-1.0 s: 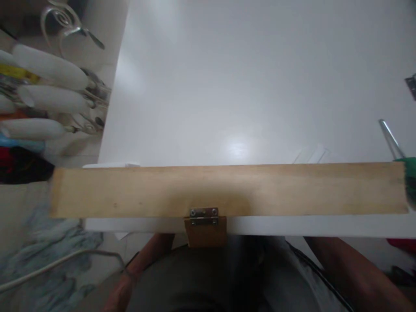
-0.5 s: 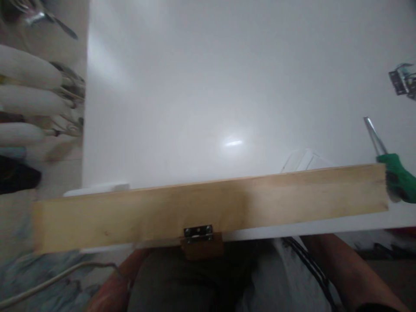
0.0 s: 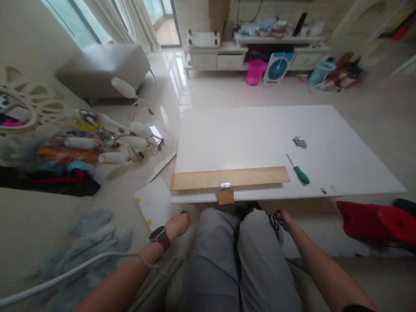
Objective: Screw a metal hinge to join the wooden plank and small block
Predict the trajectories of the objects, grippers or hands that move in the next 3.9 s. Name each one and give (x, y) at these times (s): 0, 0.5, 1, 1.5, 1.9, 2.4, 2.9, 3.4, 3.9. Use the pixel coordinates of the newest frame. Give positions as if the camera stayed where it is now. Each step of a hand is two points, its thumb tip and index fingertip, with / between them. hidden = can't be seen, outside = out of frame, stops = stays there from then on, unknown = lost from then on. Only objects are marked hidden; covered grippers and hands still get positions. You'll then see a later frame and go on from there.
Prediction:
left hand: (190, 220)/(190, 223) (188, 229)/(188, 227) (185, 216)/(184, 214) (199, 234)/(200, 230) (199, 236)/(200, 231) (200, 236)/(202, 227) (200, 237)/(203, 227) (201, 238)/(203, 228) (199, 235)/(201, 231)
right hand: (269, 207)/(271, 206) (289, 217)/(291, 217) (244, 192)/(237, 171) (260, 189)/(258, 168) (259, 186)/(259, 171) (254, 187)/(251, 168) (253, 188)/(251, 173) (250, 189)/(250, 173) (294, 179)/(299, 171)

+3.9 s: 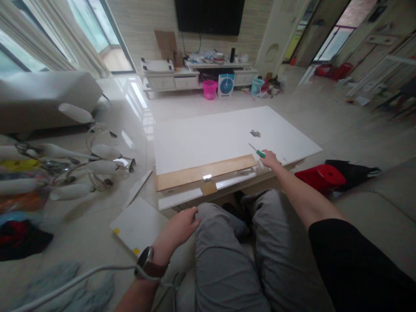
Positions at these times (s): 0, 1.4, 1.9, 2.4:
green-handled screwdriver: (259, 153) (241, 163) (243, 168) (233, 175)
left hand: (199, 219)/(199, 218) (213, 211)/(212, 205) unknown
right hand: (259, 158)/(261, 152) (256, 163)/(256, 167) (260, 169)/(261, 171) (245, 171)/(245, 171)

